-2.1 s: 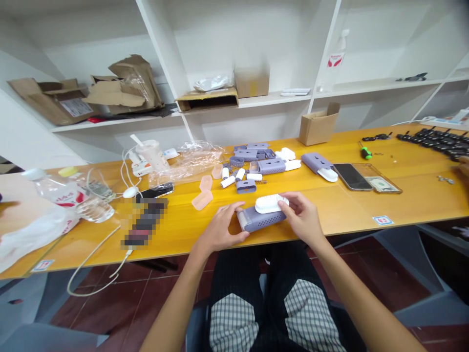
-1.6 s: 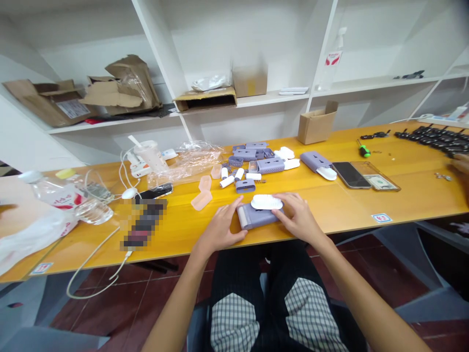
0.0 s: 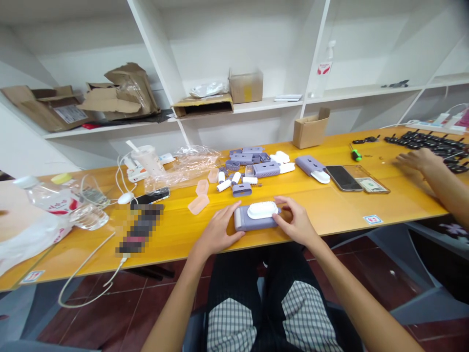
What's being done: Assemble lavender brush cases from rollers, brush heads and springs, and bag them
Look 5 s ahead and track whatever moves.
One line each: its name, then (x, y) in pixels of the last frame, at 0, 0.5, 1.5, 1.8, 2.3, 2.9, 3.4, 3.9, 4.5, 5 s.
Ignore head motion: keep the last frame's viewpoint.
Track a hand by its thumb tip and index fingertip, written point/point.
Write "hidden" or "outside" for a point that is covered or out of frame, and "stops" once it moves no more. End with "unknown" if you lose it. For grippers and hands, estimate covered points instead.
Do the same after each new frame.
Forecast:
right hand: (275, 214)/(273, 201) (272, 214)/(273, 203) (272, 211)/(275, 207) (273, 212)/(275, 207) (271, 213)/(275, 205) (271, 217)/(272, 201) (270, 221)/(267, 209) (269, 220)/(267, 209) (274, 219)/(270, 206) (281, 217)/(276, 206)

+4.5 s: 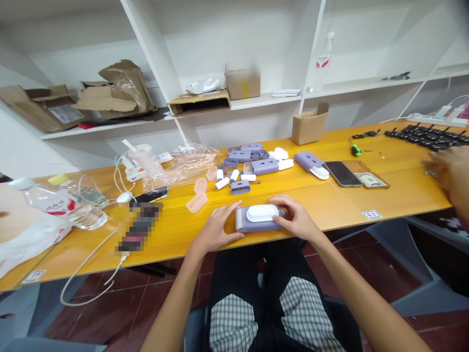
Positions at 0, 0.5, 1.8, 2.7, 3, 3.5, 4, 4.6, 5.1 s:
white oval brush head: (262, 212) (260, 209) (255, 201) stops
lavender brush case: (257, 222) (257, 218) (253, 211) stops
metal coil spring: hidden hidden hidden hidden hidden (259, 181) (261, 182) (264, 174) (268, 168)
left hand: (243, 235)/(242, 202) (242, 232)/(238, 199) (229, 222)/(229, 196) (228, 216)/(229, 202) (229, 216)/(229, 202) (217, 197)/(219, 193) (220, 197)/(225, 186) (231, 187)/(237, 177) (237, 192)/(241, 189)
right hand: (272, 216)/(268, 203) (279, 214)/(275, 203) (288, 204)/(283, 195) (279, 208)/(278, 194) (279, 209)/(277, 195) (264, 185)/(259, 181) (259, 185)/(259, 185) (268, 177)/(263, 177) (265, 174)/(265, 168)

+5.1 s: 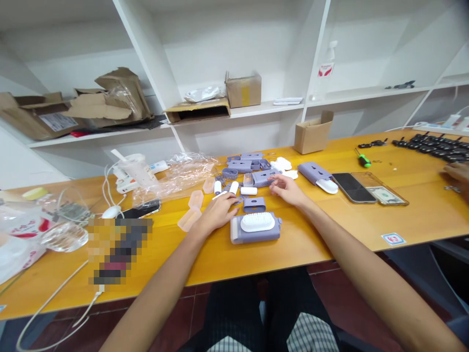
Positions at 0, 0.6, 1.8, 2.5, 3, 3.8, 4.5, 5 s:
metal coil spring: (272, 182) (273, 179) (293, 196) (283, 189) (289, 184) (278, 202) stops
small flat lavender slider: (239, 200) (238, 201) (284, 219) (288, 218) (286, 211) (265, 223) stops
left hand: (237, 208)/(241, 204) (239, 205)/(240, 201) (279, 225)/(279, 224) (283, 222)/(278, 223) (285, 218)/(274, 212) (262, 228)/(253, 228) (265, 226)/(253, 223) (265, 226)/(253, 224)
right hand: (268, 188)/(268, 181) (277, 175)/(276, 176) (291, 164)/(297, 179) (274, 185)/(277, 191) (279, 192)/(278, 183) (269, 224)/(265, 214) (268, 223)/(271, 214) (267, 224)/(274, 211)

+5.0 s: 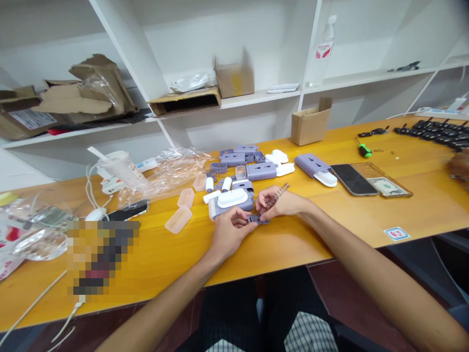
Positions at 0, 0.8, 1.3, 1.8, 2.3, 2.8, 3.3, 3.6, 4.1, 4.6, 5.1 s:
small flat lavender slider: (258, 220) (256, 219) (253, 218) (253, 216) (252, 214) (252, 213) (251, 211) stops
left hand: (258, 225)/(245, 223) (258, 225)/(245, 224) (256, 224)/(243, 224) (254, 221)/(239, 219) (253, 219)/(238, 220) (252, 216)/(238, 220) (252, 217)/(235, 220) (253, 218)/(236, 220) (253, 217)/(236, 219) (254, 217)/(238, 219) (252, 217)/(244, 211)
right hand: (260, 224)/(267, 209) (260, 226)/(268, 208) (257, 227)/(267, 210) (257, 225)/(266, 210) (255, 226)/(264, 212) (253, 227)/(265, 210) (254, 224)/(264, 209) (257, 218)/(250, 207) (258, 215)/(264, 209) (255, 213)/(259, 210) (253, 219)/(260, 215)

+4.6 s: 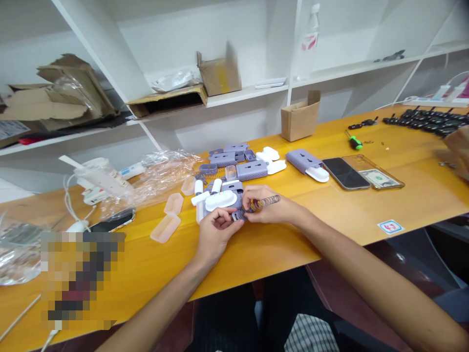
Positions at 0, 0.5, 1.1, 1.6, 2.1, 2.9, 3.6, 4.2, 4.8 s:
left hand: (244, 221)/(228, 224) (243, 221)/(234, 214) (244, 222)/(232, 216) (243, 222)/(229, 218) (240, 218)/(226, 215) (240, 220)/(221, 225) (242, 221)/(223, 225) (243, 223)/(225, 226) (244, 219)/(243, 219)
right hand: (246, 216)/(249, 213) (243, 223)/(250, 218) (242, 222)/(250, 219) (241, 227)/(249, 222) (241, 223)/(248, 219) (240, 226)/(248, 218) (245, 220)/(249, 216) (247, 220)/(248, 217) (244, 223)/(251, 219)

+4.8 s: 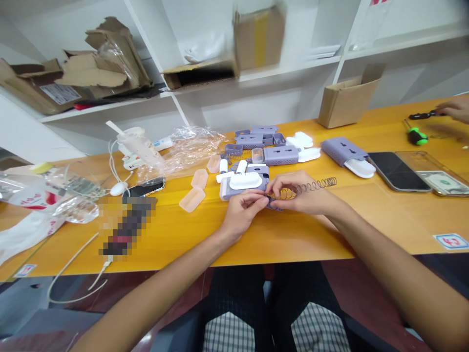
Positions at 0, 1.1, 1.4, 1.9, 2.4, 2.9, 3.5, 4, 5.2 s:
metal coil spring: (306, 187) (303, 191) (307, 187) (302, 186) (302, 186) (294, 196) (301, 193) (303, 190) (304, 189)
small flat lavender slider: (270, 200) (270, 201) (276, 206) (279, 206) (267, 196) (267, 199) (267, 195) (264, 193) (260, 189)
left hand: (271, 200)/(269, 201) (269, 198)/(270, 204) (271, 210)/(270, 204) (279, 219)/(274, 203) (265, 206)/(257, 210) (266, 206)/(258, 211) (269, 205)/(257, 206) (269, 204)/(251, 203) (263, 196)/(241, 200)
right hand: (270, 205)/(279, 202) (272, 204)/(283, 199) (275, 202)/(285, 196) (279, 200)/(285, 195) (279, 196)/(283, 192) (275, 202)/(276, 201) (274, 200)/(278, 198) (269, 199)/(277, 196) (265, 199)/(270, 192)

